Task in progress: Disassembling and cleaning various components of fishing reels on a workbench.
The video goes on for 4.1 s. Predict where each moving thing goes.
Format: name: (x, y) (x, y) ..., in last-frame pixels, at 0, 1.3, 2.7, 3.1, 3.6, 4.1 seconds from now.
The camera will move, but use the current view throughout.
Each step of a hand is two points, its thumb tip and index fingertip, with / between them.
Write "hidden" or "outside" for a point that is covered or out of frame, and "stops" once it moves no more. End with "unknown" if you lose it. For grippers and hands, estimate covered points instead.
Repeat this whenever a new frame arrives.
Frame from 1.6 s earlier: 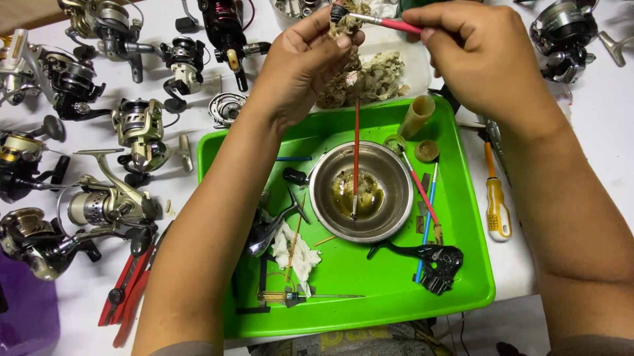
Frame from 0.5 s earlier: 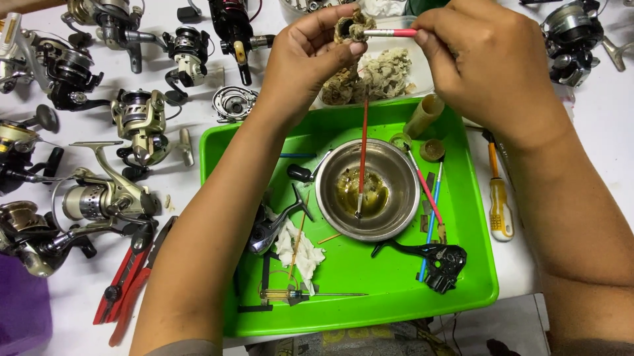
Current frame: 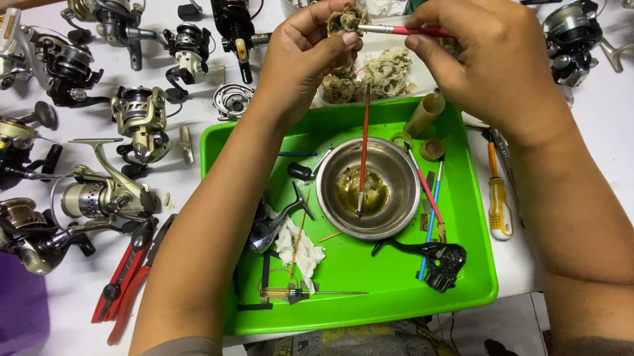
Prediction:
pink-handled paintbrush: (403, 31) (395, 31) (417, 6) (395, 27) (394, 24) (461, 61)
dirty tissue wad: (346, 23) (342, 37) (339, 22) (342, 23) (330, 23) (325, 29)
left hand: (352, 39)/(348, 9) (357, 45)/(358, 26) (351, 53)/(338, 2) (351, 52)/(340, 7) (346, 41)/(339, 10) (329, 29)/(323, 24)
right hand: (409, 40)/(412, 29) (414, 28)/(414, 24) (431, 11)/(428, 6) (409, 25)/(403, 23) (409, 24)/(406, 15) (471, 57)/(462, 51)

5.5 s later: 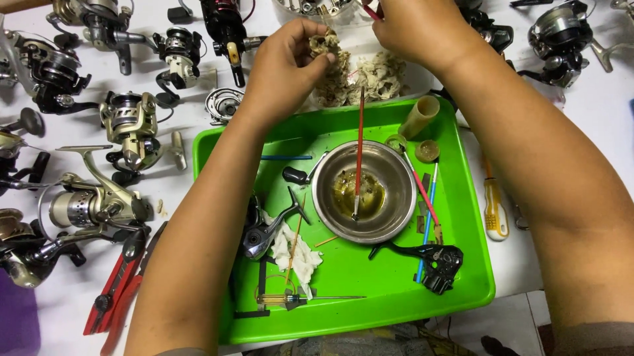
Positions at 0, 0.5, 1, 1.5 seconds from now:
pink-handled paintbrush: (371, 13) (384, 44) stops
thin dark red paintbrush: (360, 152) (360, 152) (360, 152) (356, 181)
left hand: (330, 57)/(328, 36) (327, 45)/(298, 56) (329, 32)/(325, 34) (329, 33)/(322, 42)

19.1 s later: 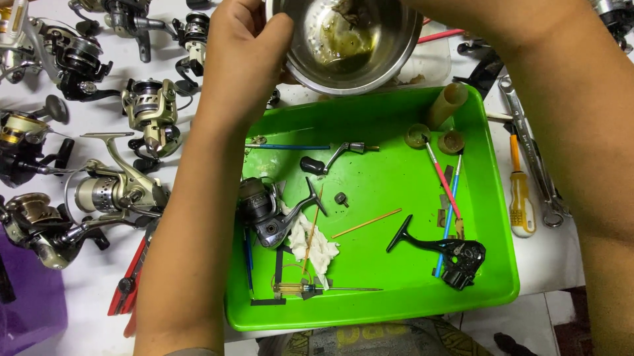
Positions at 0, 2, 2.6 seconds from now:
dirty tissue wad: hidden (337, 24) (325, 53)
stainless steel bowl: (344, 35) (323, 48) (320, 53)
left hand: (282, 26)/(296, 15) (279, 31)/(282, 29) (286, 37)/(277, 42)
right hand: (402, 17)/(408, 16) (353, 45)/(353, 43) (343, 57)/(321, 51)

